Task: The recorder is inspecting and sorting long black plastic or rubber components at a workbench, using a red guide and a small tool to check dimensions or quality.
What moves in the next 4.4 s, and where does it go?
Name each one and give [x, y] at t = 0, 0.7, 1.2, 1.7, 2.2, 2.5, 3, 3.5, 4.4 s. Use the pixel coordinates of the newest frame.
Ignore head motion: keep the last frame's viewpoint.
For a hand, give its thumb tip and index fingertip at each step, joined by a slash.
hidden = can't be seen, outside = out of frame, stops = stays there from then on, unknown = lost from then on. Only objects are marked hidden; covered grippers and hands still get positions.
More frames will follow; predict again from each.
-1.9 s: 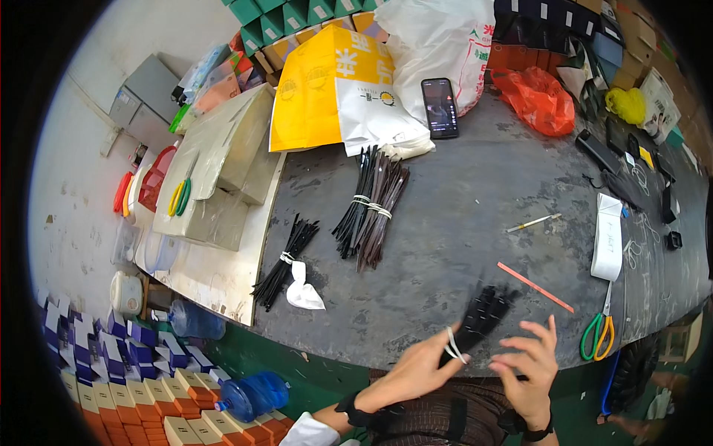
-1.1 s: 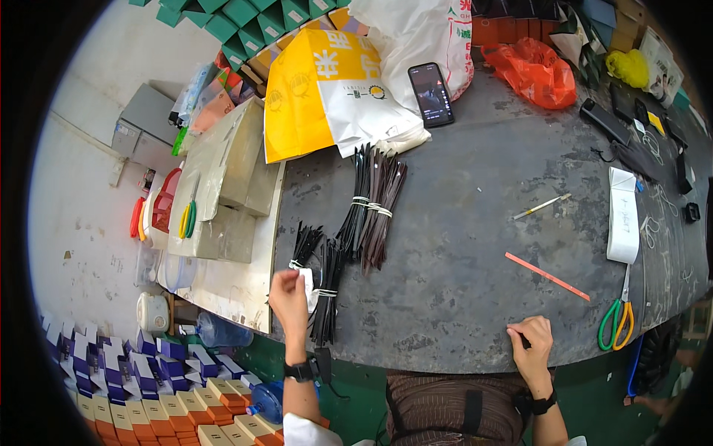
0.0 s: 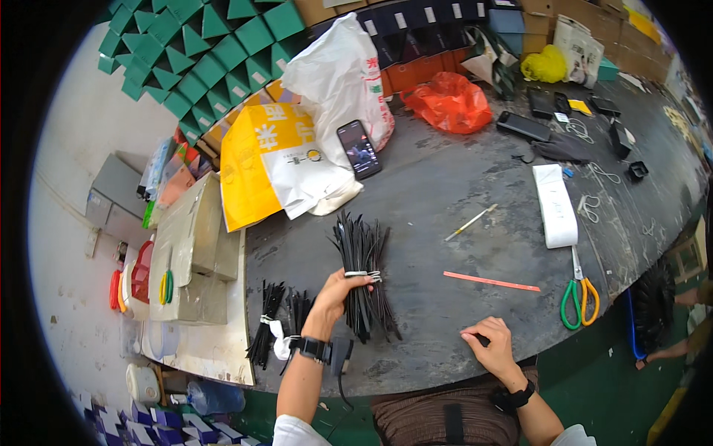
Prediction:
large bunch of black strips: [355, 273] [445, 306] [451, 320] [499, 301] [503, 312] [460, 331] [471, 357] [487, 344] [513, 323]
banded bundle of brown strips: [375, 277] [419, 308] [422, 318] [396, 326] [332, 268] stops
white rubber band: [355, 273] [441, 312] [446, 333] [497, 300] [466, 331] [449, 347] [457, 372] [474, 354] [388, 337]
left hand: [369, 277]/[365, 273] [395, 300]/[384, 285] [431, 321]/[431, 310] [407, 348]/[399, 317] [394, 306]/[380, 263] [472, 359]/[466, 315] [478, 380]/[463, 382] [472, 366]/[469, 354] [387, 336]/[379, 336]
right hand: [466, 334]/[468, 333] [438, 303]/[435, 295] [440, 321]/[433, 313] [503, 286]/[489, 285] [492, 309]/[488, 295] [453, 345]/[453, 325] [470, 355]/[460, 319] [493, 316]/[494, 315] [563, 268]/[551, 279]

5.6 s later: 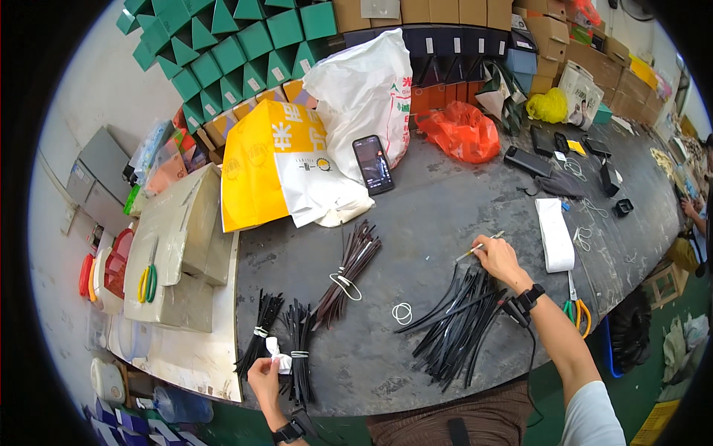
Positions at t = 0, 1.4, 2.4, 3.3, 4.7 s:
large bunch of black strips: [460, 323] [460, 323] [460, 323] [460, 323] [448, 295]
white tissue: [278, 358] [466, 360] [426, 358] [345, 345] [334, 343]
thin yellow and silver pen: [478, 246] hidden [463, 378] [505, 333] [501, 324]
left hand: [275, 358]/[273, 363] [444, 365]/[440, 351] [407, 350]/[415, 346] [322, 336]/[321, 334] [431, 322]/[434, 298]
right hand: [476, 250]/[476, 246] [465, 373]/[460, 358] [468, 376]/[451, 387] [509, 341]/[507, 341] [545, 315]/[545, 312]

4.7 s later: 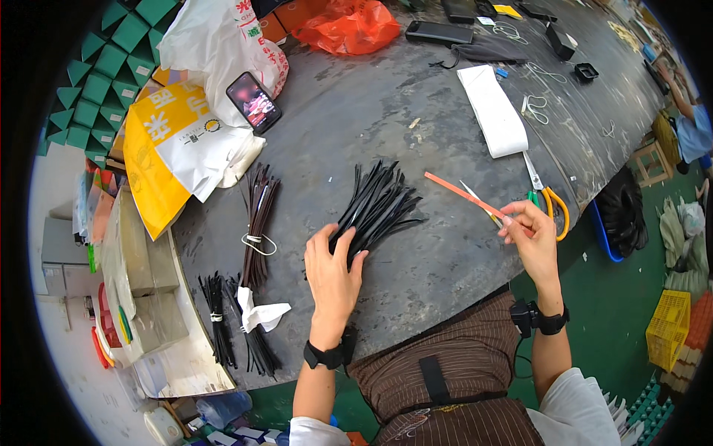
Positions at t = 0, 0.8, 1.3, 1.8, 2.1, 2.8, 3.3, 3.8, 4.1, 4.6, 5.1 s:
white tissue: [260, 312] [260, 312] [260, 312] [250, 309] [253, 314] [399, 281] [387, 297] [393, 299] [404, 297] [490, 200] [399, 293]
red guide strip: [468, 196] [440, 251] [435, 303] [420, 307] [406, 317] [411, 308] [399, 307] [430, 261] [437, 261] [383, 319] [379, 305]
single black strip: hidden hidden [395, 280] [374, 297] stops
left hand: [359, 254]/[349, 226] [364, 257]/[362, 255] [377, 298]/[378, 291] [290, 318]/[280, 300] [276, 321]/[272, 316] [402, 321]/[404, 307] [400, 311]/[402, 303] [407, 318]/[405, 311] [412, 327]/[407, 325] [385, 322]/[391, 325] [385, 314]/[391, 310]
right hand: [505, 217]/[504, 213] [498, 245]/[489, 238] [462, 265]/[460, 258] [441, 275]/[439, 269] [417, 288]/[414, 286] [413, 283]/[410, 279] [417, 283]/[401, 264] [408, 301]/[405, 289] [418, 289]/[417, 280] [524, 181]/[511, 176] [417, 283]/[405, 293]

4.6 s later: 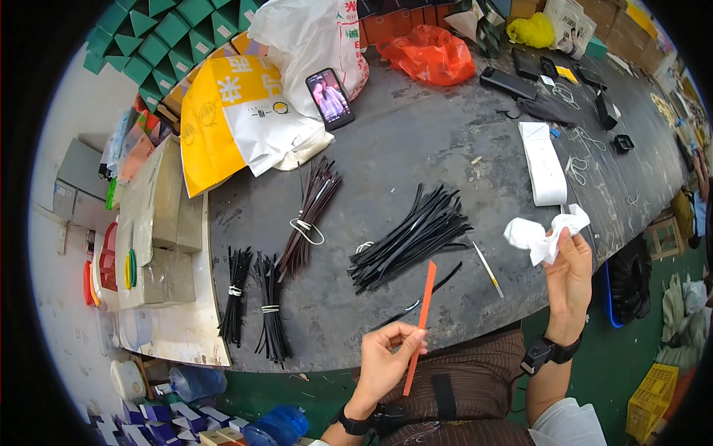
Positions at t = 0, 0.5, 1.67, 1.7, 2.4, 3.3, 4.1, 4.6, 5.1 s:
white tissue: [543, 237] [454, 302] [438, 365] [443, 354] [371, 300] [272, 291] stops
red guide strip: [421, 328] [424, 313] [333, 282] [335, 283] [401, 303] [498, 294] [431, 304] stops
single black strip: [416, 303] [416, 303] [416, 303] [416, 303] [416, 303] [429, 296] [418, 307] hidden hidden
left hand: [421, 331]/[424, 336] [426, 323]/[432, 320] [333, 279]/[341, 277] [330, 277]/[339, 275] [393, 325]/[391, 319] [414, 313]/[415, 301] [424, 355]/[418, 328] [424, 350]/[410, 320] [427, 350]/[410, 320]
right hand: [565, 230]/[555, 225] [464, 299]/[448, 307] [434, 361]/[441, 369] [440, 352]/[443, 362] [405, 304]/[396, 299] [529, 273]/[526, 270] [454, 288]/[453, 284] stops

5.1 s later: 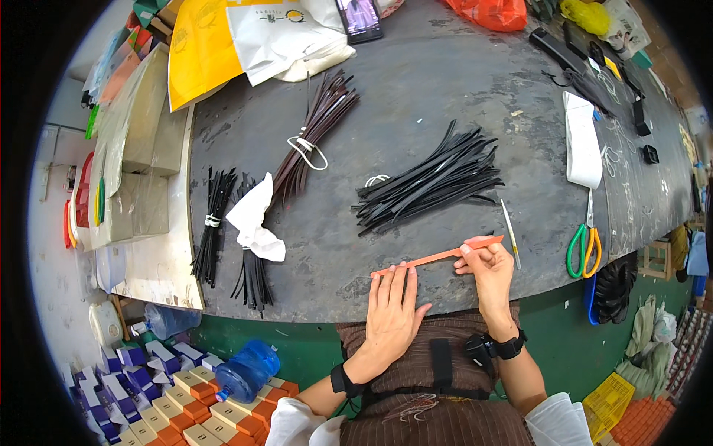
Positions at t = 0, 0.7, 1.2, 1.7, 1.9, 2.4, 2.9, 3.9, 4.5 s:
thin yellow and silver pen: [510, 233] [510, 233] [510, 233] [510, 233] [510, 233] [510, 233] [510, 233] [495, 254] [434, 247]
left hand: [426, 308]/[414, 271] [435, 300]/[428, 259] [441, 299]/[433, 256] stops
right hand: [464, 246]/[465, 241] [483, 237]/[486, 234] [481, 237]/[492, 228] [480, 236]/[491, 228] [481, 236]/[492, 228] [481, 236]/[490, 229] [484, 235]/[491, 228] [483, 246]/[473, 236] [410, 255]/[409, 255]

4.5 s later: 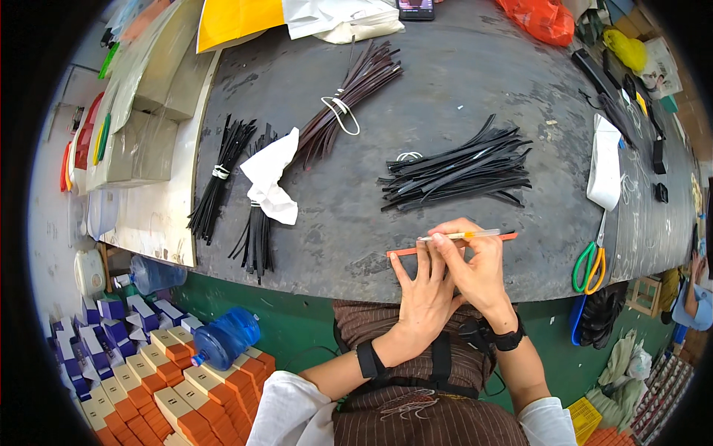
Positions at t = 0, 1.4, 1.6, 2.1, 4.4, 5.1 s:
thin yellow and silver pen: [460, 235] [420, 248] [417, 249] [432, 246] [531, 250] [540, 251]
red guide strip: [452, 244] [464, 243] [464, 242] [470, 242] [448, 246] [448, 245]
left hand: [464, 293]/[453, 244] [459, 282]/[451, 245] [457, 279]/[449, 246] [459, 283]/[453, 246] [461, 299]/[454, 246] unknown
right hand: [435, 239]/[433, 239] [402, 252]/[406, 251] [400, 252]/[405, 250] [414, 250]/[414, 244] [512, 238]/[513, 238] unknown

